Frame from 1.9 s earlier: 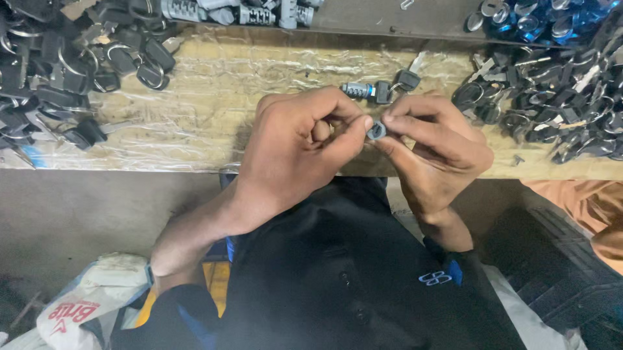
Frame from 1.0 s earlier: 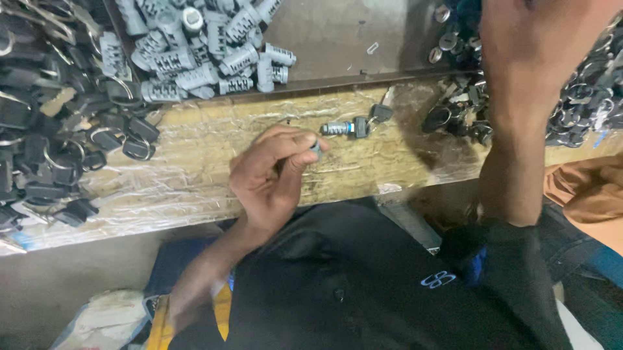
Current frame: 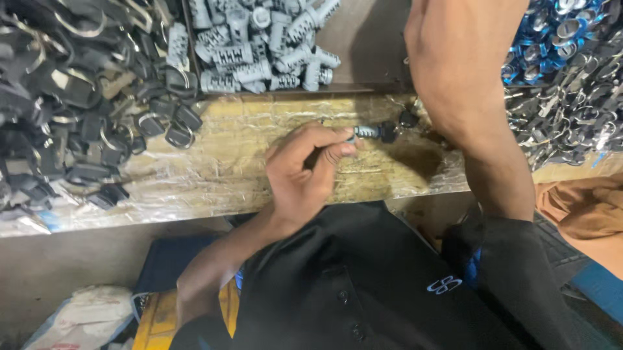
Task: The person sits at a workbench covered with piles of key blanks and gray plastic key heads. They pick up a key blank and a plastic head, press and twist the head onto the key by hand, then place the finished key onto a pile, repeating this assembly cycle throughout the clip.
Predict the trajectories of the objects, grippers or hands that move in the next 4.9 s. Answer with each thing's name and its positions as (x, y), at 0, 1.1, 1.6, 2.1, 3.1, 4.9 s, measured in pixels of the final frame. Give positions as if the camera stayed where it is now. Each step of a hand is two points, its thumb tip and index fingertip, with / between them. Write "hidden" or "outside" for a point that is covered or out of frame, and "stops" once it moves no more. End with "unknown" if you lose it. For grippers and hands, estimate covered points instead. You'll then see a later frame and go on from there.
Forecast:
gray lock cylinder: (350, 140) (363, 177) (323, 148) (328, 166) hidden hidden
lock cylinder with black keys: (386, 130) (386, 130) (374, 144) (368, 180) hidden hidden
blue lock cap: hidden (368, 175) (330, 147) (335, 166) hidden hidden
left hand: (348, 140)/(347, 134) (379, 171)/(381, 157) (337, 152)/(334, 135) (338, 177)/(342, 159) (354, 140)/(353, 128) (358, 141)/(355, 138)

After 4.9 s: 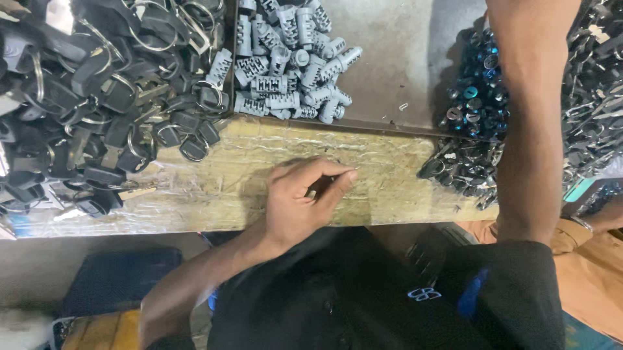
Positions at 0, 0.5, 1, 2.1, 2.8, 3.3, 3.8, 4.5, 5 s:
left hand: (352, 172)/(349, 169) (340, 164)/(340, 163) (341, 160)/(342, 162) (348, 164)/(348, 164) (352, 161)/(350, 158) (348, 173)/(355, 171) (351, 186)/(357, 184) (339, 168)/(344, 167) (329, 159)/(337, 159)

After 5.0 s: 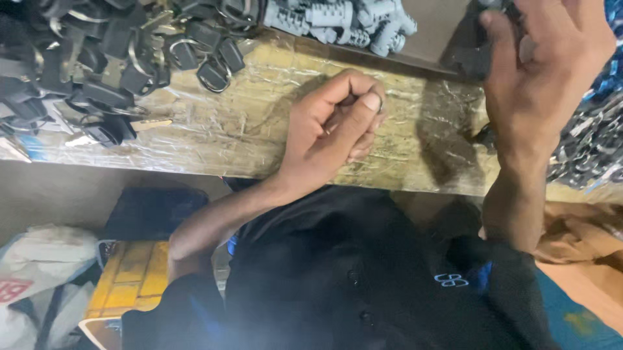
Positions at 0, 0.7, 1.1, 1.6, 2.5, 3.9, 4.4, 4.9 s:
gray lock cylinder: (490, 4) (415, 150) (421, 162) (419, 159) (422, 162) (396, 140) (381, 132) (377, 199)
left hand: (374, 108)/(383, 108) (403, 142)/(400, 149) (414, 151)/(413, 159) (421, 150)/(414, 151) (412, 155)/(406, 157) (392, 137)/(399, 131) (378, 129)/(385, 121) (382, 186)/(388, 180)
right hand: (501, 37)/(510, 7) (416, 154)/(424, 137) (440, 160)/(417, 152) (435, 158)/(417, 149) (443, 164)/(422, 152) unknown

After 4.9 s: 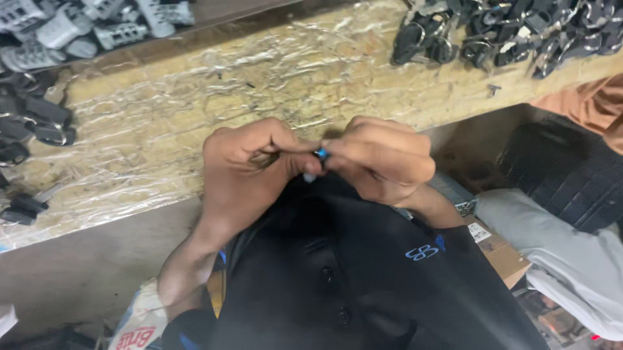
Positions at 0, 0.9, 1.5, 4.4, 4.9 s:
gray lock cylinder: (311, 171) (263, 114) (256, 131) (269, 84) (269, 84)
blue lock cap: (321, 154) (275, 117) (273, 127) hidden hidden
pair of black keys on a ring: (409, 41) (405, 47) (308, 97) (288, 78) (288, 78)
left hand: (316, 155)/(314, 146) (276, 121)/(273, 108) (276, 136)/(276, 117) (277, 81)/(273, 78) (259, 72)/(253, 71)
right hand: (328, 153)/(335, 140) (390, 65)/(416, 39) (310, 117)/(326, 98) unknown

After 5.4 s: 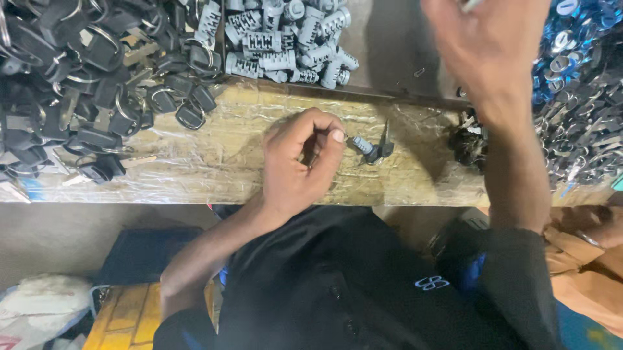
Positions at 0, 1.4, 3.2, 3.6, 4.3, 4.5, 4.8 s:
left hand: (342, 131)/(339, 134) (378, 168)/(374, 173) (352, 140)/(350, 136) (332, 127)/(334, 131) (348, 163)/(358, 159) (345, 158)/(352, 152) (335, 139)/(339, 139)
right hand: outside/(453, 4) (391, 177)/(390, 171) unknown

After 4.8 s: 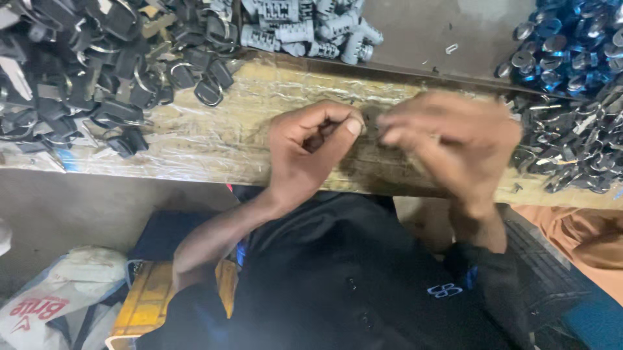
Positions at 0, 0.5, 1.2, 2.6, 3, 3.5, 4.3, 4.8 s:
gray lock cylinder: (387, 128) (387, 128) (387, 128) (387, 128) (387, 128) (387, 128) (367, 147) hidden
pair of black keys on a ring: (409, 131) (409, 131) (409, 131) (409, 131) (409, 131) (409, 131) (396, 155) (440, 192)
gray lock cylinder: hidden (436, 24) (406, 159) (376, 134) (372, 137) (367, 208) (344, 132) (360, 150)
blue lock cap: hidden hidden hidden hidden (434, 85) (401, 104) (352, 133) (371, 153)
left hand: (357, 123)/(362, 122) (360, 116)/(371, 127) (395, 153)/(392, 159) (375, 132)/(373, 128) (372, 144)/(371, 138) (372, 194)/(369, 183) (353, 136)/(354, 121) (371, 166)/(379, 139)
right hand: (386, 124)/(384, 119) (444, 37)/(445, 9) (411, 161)/(414, 144) unknown

